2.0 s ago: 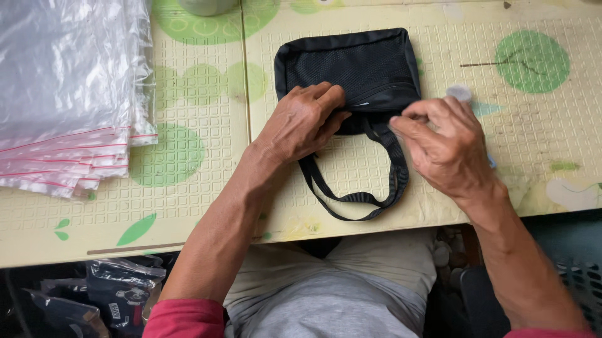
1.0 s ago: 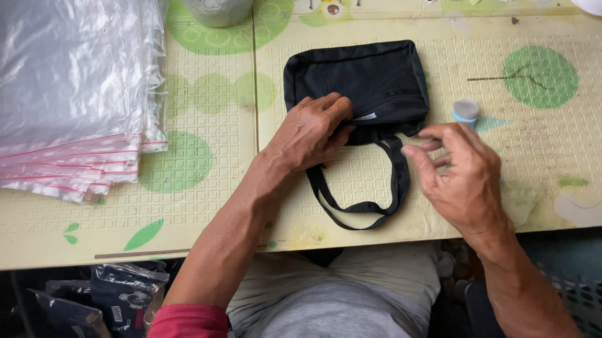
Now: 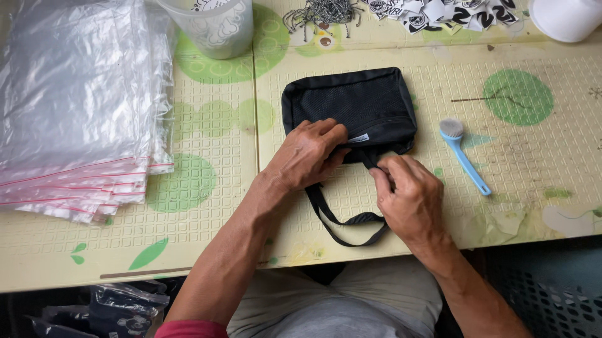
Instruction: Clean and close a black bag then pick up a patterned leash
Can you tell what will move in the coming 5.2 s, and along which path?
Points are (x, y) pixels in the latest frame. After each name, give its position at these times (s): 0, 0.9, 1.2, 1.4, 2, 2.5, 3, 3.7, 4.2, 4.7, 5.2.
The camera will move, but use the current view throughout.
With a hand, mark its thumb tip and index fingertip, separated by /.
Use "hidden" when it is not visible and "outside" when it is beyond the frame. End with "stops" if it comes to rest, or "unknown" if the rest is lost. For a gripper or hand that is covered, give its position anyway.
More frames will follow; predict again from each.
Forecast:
black zippered pouch with strap: (349, 115) (345, 114) (346, 112) (345, 113) (344, 109) (342, 107) (341, 106) (344, 102) stops
left hand: (345, 152)/(341, 145) (345, 150)/(341, 143) (341, 149)/(338, 142) (342, 139)/(338, 136) (338, 140)/(339, 131) (372, 176)/(345, 158) (358, 178)/(354, 167) (364, 155)/(349, 145) (342, 167)/(340, 160) (342, 152)/(345, 149) (342, 142)/(338, 141)
right hand: (373, 168)/(381, 165) (381, 137)/(392, 107) (390, 142)/(393, 103) (394, 157)/(380, 137) (372, 134)/(369, 135) (383, 128)/(381, 131) (377, 136)/(373, 131) (387, 122)/(384, 127) (379, 127)/(384, 131) (396, 131)/(390, 104) (376, 151)/(373, 129)

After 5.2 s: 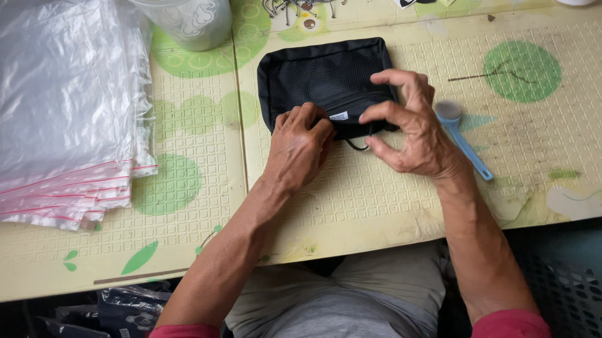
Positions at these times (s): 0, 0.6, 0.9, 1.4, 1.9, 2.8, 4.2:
left hand: (332, 133)/(327, 133) (332, 132)/(327, 132) (329, 150)/(322, 133) (320, 137)/(316, 132) (322, 129)/(313, 126) (320, 133)/(310, 132) (320, 135)/(313, 134)
right hand: (366, 142)/(361, 118) (345, 126)/(356, 120) (360, 107)/(368, 116) (373, 140)/(372, 115) (378, 149)/(374, 114) (380, 106)/(383, 117) (375, 104)/(375, 117)

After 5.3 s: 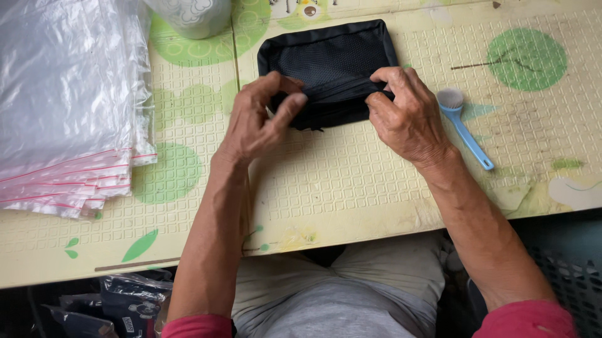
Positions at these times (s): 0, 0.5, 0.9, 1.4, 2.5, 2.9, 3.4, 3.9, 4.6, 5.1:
left hand: (306, 99)/(305, 95) (301, 132)/(297, 113) (294, 129)/(299, 118) (299, 121)/(297, 128) (286, 124)/(298, 117) (288, 127)/(299, 119) (287, 124)/(298, 116) (287, 127)/(299, 113) (292, 125)/(294, 117) (309, 118)/(303, 113)
right hand: (376, 94)/(376, 103) (372, 99)/(375, 103) (378, 100)/(372, 106) (359, 111)/(369, 119) (301, 130)/(306, 119) (301, 124)/(301, 117) (353, 114)/(346, 112) (374, 121)/(367, 127) (384, 94)/(383, 102) (386, 95)/(386, 106)

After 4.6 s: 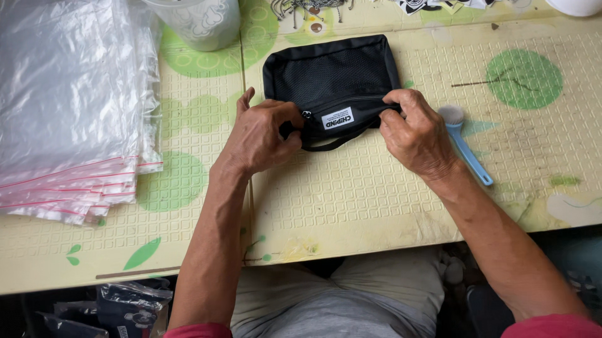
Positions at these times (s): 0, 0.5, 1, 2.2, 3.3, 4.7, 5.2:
left hand: (297, 138)/(299, 130) (313, 131)/(308, 126) (336, 135)/(340, 129) (331, 130)/(328, 127) (338, 129)/(331, 125) (335, 124)/(332, 122) (334, 130)/(330, 126)
right hand: (387, 110)/(386, 118) (389, 111)/(389, 122) (386, 115)/(389, 121) (334, 134)/(391, 119) (374, 122)/(381, 118) (357, 126)/(366, 129) (391, 122)/(401, 126)

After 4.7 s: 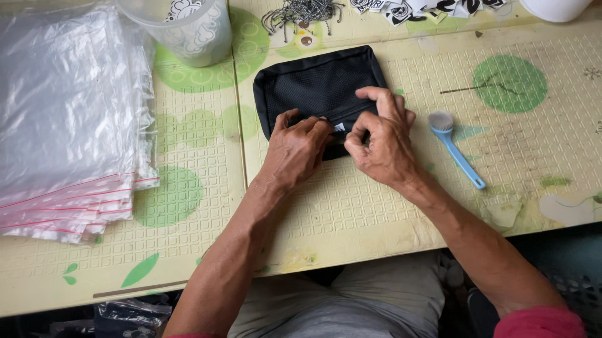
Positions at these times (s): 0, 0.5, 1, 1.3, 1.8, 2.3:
black zippered pouch with strap: (322, 100) (323, 99) (322, 102) (323, 105) (322, 117) (321, 120)
left hand: (329, 134)/(326, 133) (328, 140)/(324, 137) (340, 143)/(334, 141) (346, 147)/(335, 145) (301, 118)/(298, 111) (281, 114)/(271, 96)
right hand: (351, 136)/(360, 139) (384, 131)/(394, 135) (373, 135)/(387, 144) (381, 134)/(396, 145) (342, 164)/(343, 135) (332, 158)/(337, 117)

